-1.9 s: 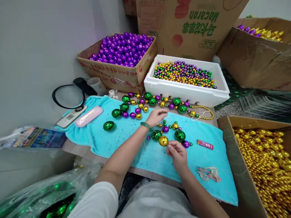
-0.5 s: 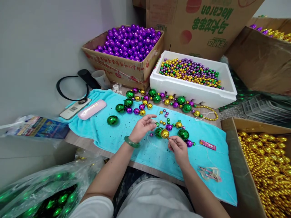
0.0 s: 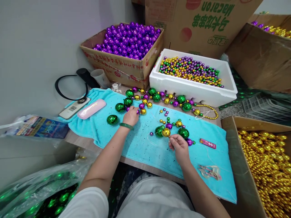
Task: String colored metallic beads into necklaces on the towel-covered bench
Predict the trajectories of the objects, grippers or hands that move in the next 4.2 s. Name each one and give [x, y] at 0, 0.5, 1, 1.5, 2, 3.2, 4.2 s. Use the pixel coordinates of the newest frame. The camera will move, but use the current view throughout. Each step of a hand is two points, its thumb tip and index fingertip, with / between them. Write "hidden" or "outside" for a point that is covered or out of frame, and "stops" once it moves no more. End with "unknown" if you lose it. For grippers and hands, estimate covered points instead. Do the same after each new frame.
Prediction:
long beading needle: [160, 126] [154, 127] [155, 127] [155, 127] [157, 128] [162, 132] [160, 130]
medium purple bead: [138, 111] [140, 114] [141, 115] [145, 118] [147, 120] [158, 127] [156, 126]
small gold bead: [161, 111] [161, 111] [161, 111] [161, 111] [161, 111] hidden [143, 115]
left hand: [139, 115]/[141, 110] [139, 114]/[140, 111] [145, 119]/[141, 110] [148, 120]/[141, 110] [151, 125]/[143, 110] [161, 113]/[162, 110] [142, 115]/[145, 112]

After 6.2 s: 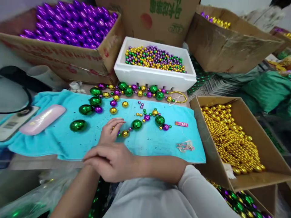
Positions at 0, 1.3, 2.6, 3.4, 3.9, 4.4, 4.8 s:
long beading needle: hidden [126, 122] [132, 126] [138, 128] [145, 130] [144, 126] [147, 123]
medium gold bead: [125, 133] [123, 119] stops
small green bead: [119, 133] [115, 118] hidden hidden hidden hidden hidden
large green bead: [78, 126] [78, 124] [101, 118] [118, 123] [135, 126] [152, 130] [157, 130]
left hand: [123, 123]/[126, 123] [86, 124]/[75, 118] [94, 115]/[104, 114] [120, 126]/[119, 114] [137, 134]/[136, 118] [145, 133]/[150, 118] [133, 105]/[135, 104]

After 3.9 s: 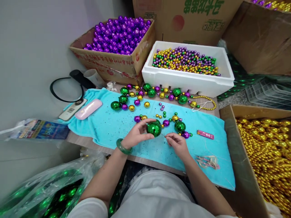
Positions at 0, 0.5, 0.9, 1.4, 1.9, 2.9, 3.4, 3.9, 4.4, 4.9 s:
long beading needle: [162, 134] [162, 129] [166, 128] [165, 125] [165, 120] [162, 127] [170, 126] [164, 123] [202, 135] [224, 141]
large green bead: [154, 129] [170, 136] [174, 138] [172, 135] [171, 131] [167, 131] [166, 142] [140, 136] stops
small purple bead: [160, 104] [160, 104] [160, 104] [157, 105] [154, 106] [159, 123] [163, 131] [166, 139] [164, 139] [144, 136]
left hand: [155, 137]/[156, 121] [162, 137]/[170, 123] [153, 107]/[156, 106] [158, 107]/[159, 106] [152, 107]/[153, 104] [161, 119]/[159, 118] [171, 126]/[172, 127] [166, 123]/[167, 119] [166, 140]/[166, 139] [144, 136]/[144, 135]
right hand: [166, 137]/[165, 138] [174, 138]/[174, 140] [180, 140]/[178, 141] [178, 138]/[177, 140] [178, 136]/[177, 138] [172, 137]/[173, 138] [170, 137]/[168, 134] [172, 138]/[171, 139] [210, 136]/[209, 135] [253, 142]/[251, 139]

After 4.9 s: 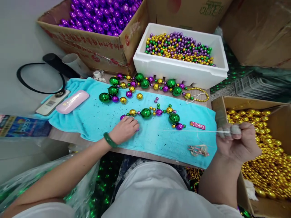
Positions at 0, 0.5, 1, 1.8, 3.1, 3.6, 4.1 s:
long beading needle: [217, 131] [176, 105] [157, 117] [154, 121] [159, 124] [173, 117] [173, 113]
medium gold bead: [123, 100] [124, 100] [129, 103] [129, 107] [149, 115] [176, 123] [179, 122]
small green bead: hidden [158, 105] [158, 105] [158, 105] [158, 105] [162, 100] [165, 94]
left hand: [138, 129]/[137, 128] [126, 102]/[126, 97] [132, 107]/[132, 100] [125, 102]/[132, 104] [150, 119]/[153, 110] [169, 104]/[171, 104] [166, 93]/[170, 92]
right hand: [245, 131]/[243, 129] [180, 124]/[180, 124] [167, 128]/[165, 128] [168, 131]/[166, 131] [169, 130]/[167, 130] [179, 128]/[177, 129] [183, 128]/[181, 128]

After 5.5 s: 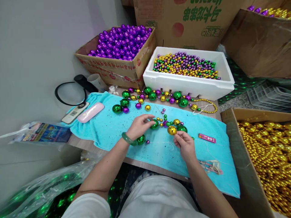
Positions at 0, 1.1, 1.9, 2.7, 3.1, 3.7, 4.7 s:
long beading needle: [164, 124] [167, 125] [155, 132] [154, 131] [155, 132] [155, 131] [176, 126]
medium gold bead: [172, 130] [173, 130] [165, 139] [165, 139] [166, 139] [166, 139] [177, 132]
small green bead: [168, 125] [168, 125] [158, 135] [159, 135] [159, 134] [159, 134] [176, 127]
medium purple bead: [126, 110] [129, 113] [140, 118] [139, 117] [139, 118] [139, 118] [172, 119]
left hand: [154, 122]/[155, 117] [132, 115]/[131, 111] [136, 116]/[139, 115] [136, 116]/[137, 116] [136, 117]/[137, 116] [137, 116]/[137, 116] [161, 119]/[161, 117]
right hand: [175, 134]/[175, 135] [176, 136]/[176, 137] [169, 144]/[169, 145] [169, 144]/[170, 146] [170, 144]/[170, 145] [170, 144]/[171, 145] [182, 138]/[181, 138]

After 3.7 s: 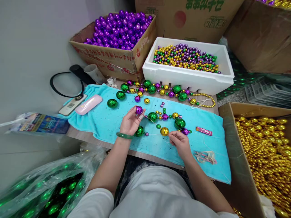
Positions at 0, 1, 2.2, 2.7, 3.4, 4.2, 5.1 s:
long beading needle: [155, 123] [175, 119] [164, 121] [162, 123] [169, 117] [233, 114] [201, 113]
medium gold bead: [165, 131] [179, 125] [172, 127] [167, 130] [162, 143] [153, 136] [153, 136]
small green bead: [158, 127] [174, 120] [165, 122] [163, 125] [159, 131] [154, 139] [154, 139]
medium purple bead: [139, 110] [172, 112] [161, 116] [160, 120] [162, 135] [160, 138] [160, 138]
small gold bead: [157, 112] hidden [156, 107] [158, 112] [169, 135] [166, 135] [166, 135]
left hand: [137, 108]/[136, 108] [160, 112]/[160, 110] [157, 109]/[157, 107] [157, 109]/[159, 109] [172, 114]/[172, 103] [149, 133]/[152, 130] [123, 102]/[119, 96]
right hand: [169, 135]/[169, 137] [180, 130]/[180, 130] [174, 131]/[174, 133] [169, 133]/[169, 132] [174, 123]/[173, 124] [238, 120]/[237, 122] [197, 123]/[196, 121]

